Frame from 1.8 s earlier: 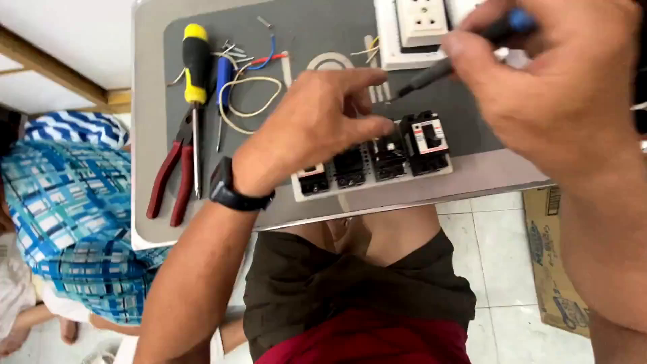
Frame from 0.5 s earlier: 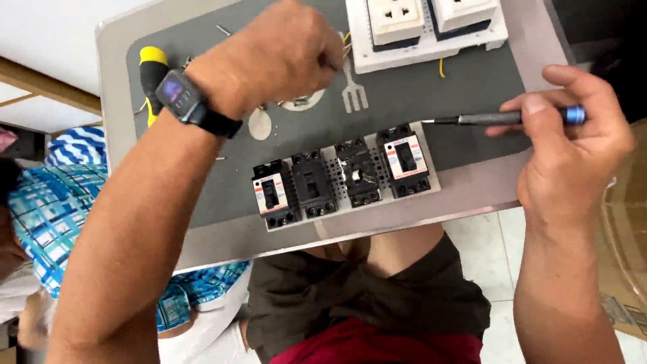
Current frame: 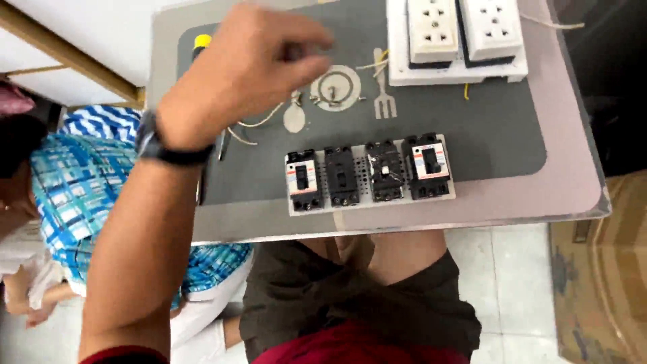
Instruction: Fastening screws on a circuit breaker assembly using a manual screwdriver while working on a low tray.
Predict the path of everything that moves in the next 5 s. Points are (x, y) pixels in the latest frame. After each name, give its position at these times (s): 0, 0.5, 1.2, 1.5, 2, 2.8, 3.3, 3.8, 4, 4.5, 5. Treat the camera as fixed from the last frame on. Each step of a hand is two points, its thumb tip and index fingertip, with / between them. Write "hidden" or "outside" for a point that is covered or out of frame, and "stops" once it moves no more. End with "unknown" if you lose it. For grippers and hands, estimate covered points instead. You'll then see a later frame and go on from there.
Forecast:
black precision screwdriver with blue cap: (542, 176) (568, 235) (506, 162) (501, 155) (482, 171) (495, 163) (506, 161) (496, 162) (493, 166) (494, 165) (505, 157)
left hand: (319, 65)/(323, 69) (333, 211)/(315, 134) (330, 211)/(314, 142) stops
right hand: (582, 255)/(572, 280) (609, 200)/(610, 199) (479, 140)/(472, 122) (488, 140)/(475, 120) (490, 136)/(477, 123) (490, 148)/(468, 115) (485, 145)/(470, 124) (479, 160)/(464, 121) (499, 142)/(489, 110) (479, 147)/(465, 128) (503, 152)/(476, 123)

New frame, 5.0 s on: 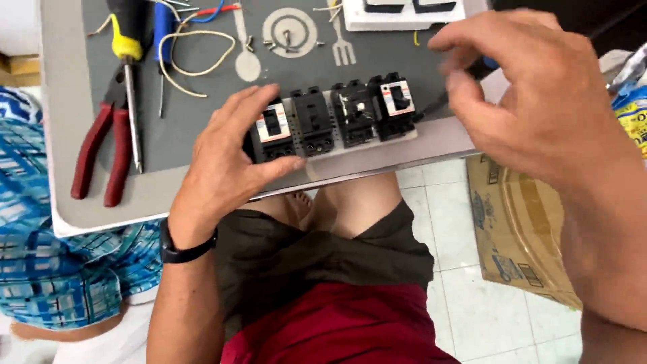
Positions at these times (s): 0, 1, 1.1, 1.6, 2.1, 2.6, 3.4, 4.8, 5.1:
right hand: (465, 74)/(441, 47) (456, 70)/(437, 48) (458, 82)/(425, 48) (449, 69)/(433, 40) (460, 85)/(429, 40) (472, 80)/(438, 39) (464, 79)/(444, 49) (457, 76)/(451, 47) (457, 83)/(452, 52)

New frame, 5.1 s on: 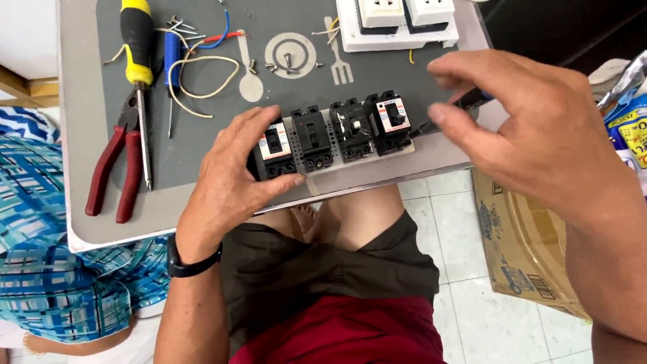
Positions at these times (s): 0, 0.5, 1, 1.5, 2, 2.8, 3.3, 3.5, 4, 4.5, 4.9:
black precision screwdriver with blue cap: (462, 105) (464, 107) (454, 105) (461, 101) (451, 104) (458, 108) (462, 109) (452, 111) (457, 105) (453, 103) (446, 105)
right hand: (444, 103)/(437, 75) (452, 105)/(442, 75) (438, 116)/(431, 50) (433, 100)/(431, 62) (441, 98)/(415, 72) (452, 113)/(424, 66) (437, 106)/(427, 69) (444, 110)/(422, 66) (429, 94)/(440, 72) (417, 93)/(426, 70) (430, 110)/(404, 68)

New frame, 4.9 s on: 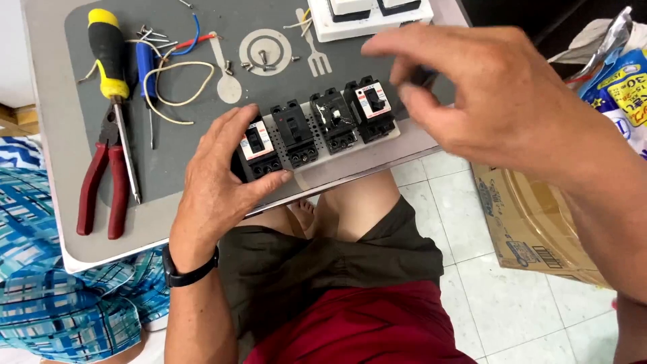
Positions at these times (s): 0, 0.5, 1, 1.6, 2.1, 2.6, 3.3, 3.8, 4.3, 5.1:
black precision screwdriver with blue cap: (421, 81) (433, 72) (431, 81) (432, 82) (435, 81) (444, 79) (441, 78) (367, 33) outside outside
left hand: (286, 175)/(255, 109) (286, 175)/(254, 110) (286, 176)/(254, 109) (287, 176)/(256, 109) (287, 176)/(256, 110) (287, 177)/(256, 111) (286, 176)/(255, 110) (285, 177)/(255, 112) (271, 174)/(239, 94) (277, 47)/(273, 53)
right hand: (406, 88)/(373, 47) (401, 77)/(400, 39) (427, 89)/(395, 44) (435, 78)/(396, 39) (416, 86)/(399, 33) (442, 73)/(411, 26) (436, 70)/(409, 34) unknown

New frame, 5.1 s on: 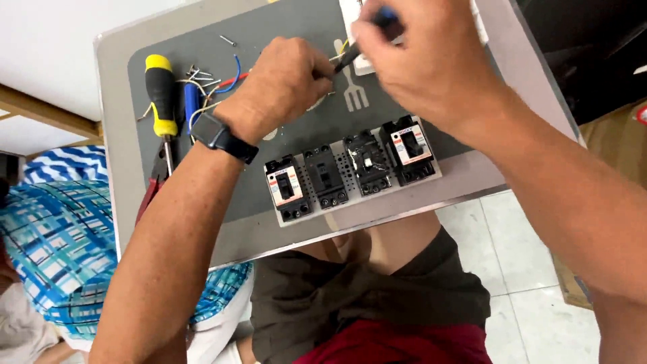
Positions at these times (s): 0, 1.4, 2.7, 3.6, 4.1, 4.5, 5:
black precision screwdriver with blue cap: (362, 42) (514, 111) (508, 110) (381, 198) (344, 217) (347, 193) (310, 220)
circuit breaker assembly on a grey plate: (352, 171) (368, 177) (350, 195) (363, 176) (355, 172) stops
left hand: (316, 83)/(311, 89) (349, 192)/(365, 171) (289, 177)/(266, 174) (340, 226)/(292, 162) (334, 225)/(290, 164) stops
right hand: (367, 21)/(372, 34) (544, 86)/(550, 63) (538, 92)/(547, 65) (387, 166)/(389, 137) (310, 191)/(309, 185) (321, 181)/(328, 171) (313, 204)/(276, 205)

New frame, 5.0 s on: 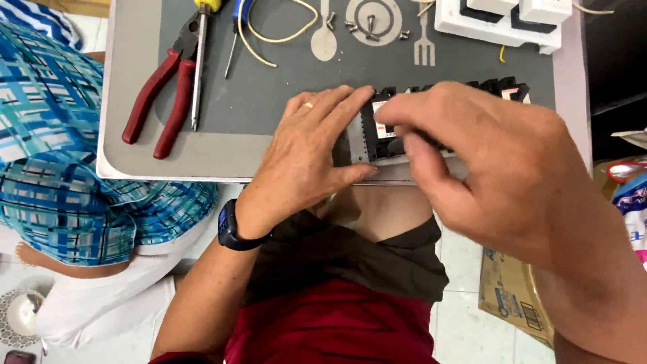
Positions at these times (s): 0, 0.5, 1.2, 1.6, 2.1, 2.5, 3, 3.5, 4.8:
black precision screwdriver with blue cap: (420, 142) (424, 133) (422, 134) (405, 142) (446, 133) (449, 123) (442, 151) hidden (438, 153)
circuit breaker assembly on a grey plate: (443, 119) (445, 118) (438, 119) (437, 118) (443, 123) (443, 123) (462, 126) (459, 125) (439, 127)
left hand: (376, 172)/(368, 90) (378, 173)/(368, 89) (373, 171)/(365, 89) (372, 169)/(361, 89) outside/(425, 345) (435, 350)/(393, 358) (395, 167)/(376, 100) (390, 172)/(377, 93) (383, 174)/(374, 88)
right hand: (426, 126)/(388, 114) (421, 106)/(392, 91) (407, 117)/(396, 88) (416, 105)/(397, 88) (412, 104)/(405, 71) (411, 100)/(415, 76) (438, 119)/(387, 89) (410, 95)/(377, 80) (417, 118)/(384, 104)

